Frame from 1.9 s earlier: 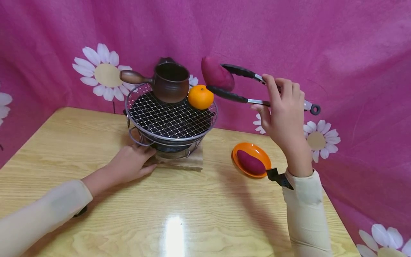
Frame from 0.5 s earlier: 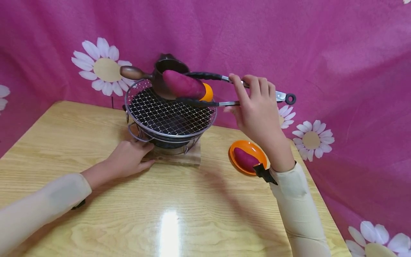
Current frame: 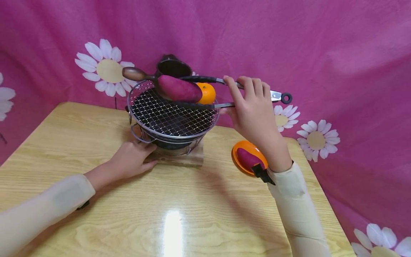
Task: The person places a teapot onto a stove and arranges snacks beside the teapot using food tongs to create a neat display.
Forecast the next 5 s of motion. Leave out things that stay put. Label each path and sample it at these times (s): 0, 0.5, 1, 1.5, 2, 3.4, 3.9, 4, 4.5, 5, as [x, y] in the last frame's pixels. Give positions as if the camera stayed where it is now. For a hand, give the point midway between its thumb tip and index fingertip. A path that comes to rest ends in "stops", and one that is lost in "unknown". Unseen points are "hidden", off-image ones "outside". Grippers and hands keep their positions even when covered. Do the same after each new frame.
metal tongs with black tips: [227, 94] [220, 93] [215, 94] [210, 94] [205, 96] [199, 98] stops
purple sweet potato: [180, 89] [172, 92] [167, 93] [164, 94] [160, 97] [155, 100] stops
right hand: [223, 95] [215, 94] [209, 94] [204, 95] [199, 96] [194, 98] stops

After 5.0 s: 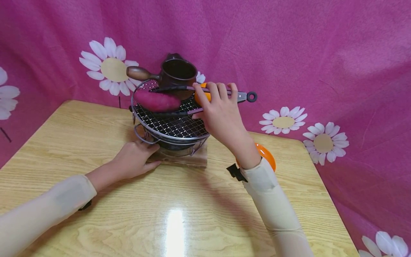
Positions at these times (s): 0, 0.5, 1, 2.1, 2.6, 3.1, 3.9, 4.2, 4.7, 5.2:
metal tongs with black tips: [202, 99] [202, 99] [203, 99] [253, 103] [290, 114] [296, 135] [294, 149] [293, 150] [293, 149] [288, 144]
right hand: [198, 99] [199, 99] [198, 99] [250, 104] [285, 115] [286, 136] [283, 149] [282, 152] [284, 150] [280, 146]

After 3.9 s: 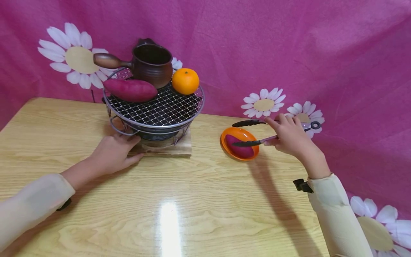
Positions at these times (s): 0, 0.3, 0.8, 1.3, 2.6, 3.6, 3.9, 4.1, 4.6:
metal tongs with black tips: [275, 131] [274, 132] [274, 131] [269, 127] [266, 123] stops
purple sweet potato: [239, 147] [239, 147] [239, 144] [239, 138] [239, 135] stops
right hand: [264, 132] [264, 135] [266, 133] [262, 130] [259, 125] stops

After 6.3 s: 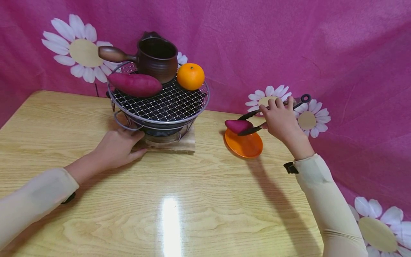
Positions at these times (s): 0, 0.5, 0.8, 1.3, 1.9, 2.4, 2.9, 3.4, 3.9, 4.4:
metal tongs with black tips: [272, 115] [271, 112] [274, 107] [278, 103] [280, 96] [282, 90] [282, 84] [278, 79] [271, 75] [263, 74]
purple sweet potato: [239, 127] [237, 122] [236, 116] [236, 110] [236, 98] [235, 88] [233, 80] [227, 75] [219, 67] [207, 65]
right hand: [264, 118] [263, 115] [266, 111] [269, 104] [270, 97] [271, 91] [270, 87] [267, 81] [263, 75] [254, 73]

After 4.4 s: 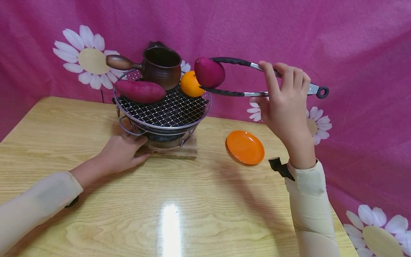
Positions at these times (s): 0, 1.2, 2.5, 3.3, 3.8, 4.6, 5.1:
metal tongs with black tips: [263, 81] [243, 85] [237, 94] [232, 97] [229, 98] [226, 99] [224, 100]
purple sweet potato: [209, 73] [186, 84] [183, 99] [179, 104] [178, 105] [177, 105] [174, 107]
right hand: [255, 80] [233, 85] [226, 94] [227, 96] [223, 97] [221, 98] [215, 101]

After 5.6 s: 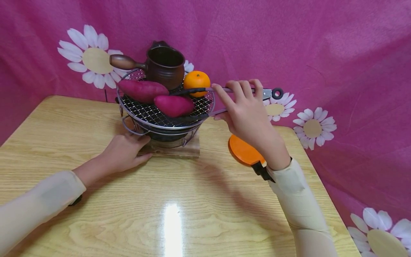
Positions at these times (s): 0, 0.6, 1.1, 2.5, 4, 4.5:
metal tongs with black tips: [224, 99] [222, 98] [220, 95] [218, 94] stops
purple sweet potato: [174, 106] [172, 105] [168, 104] [167, 104] [163, 104] [163, 104]

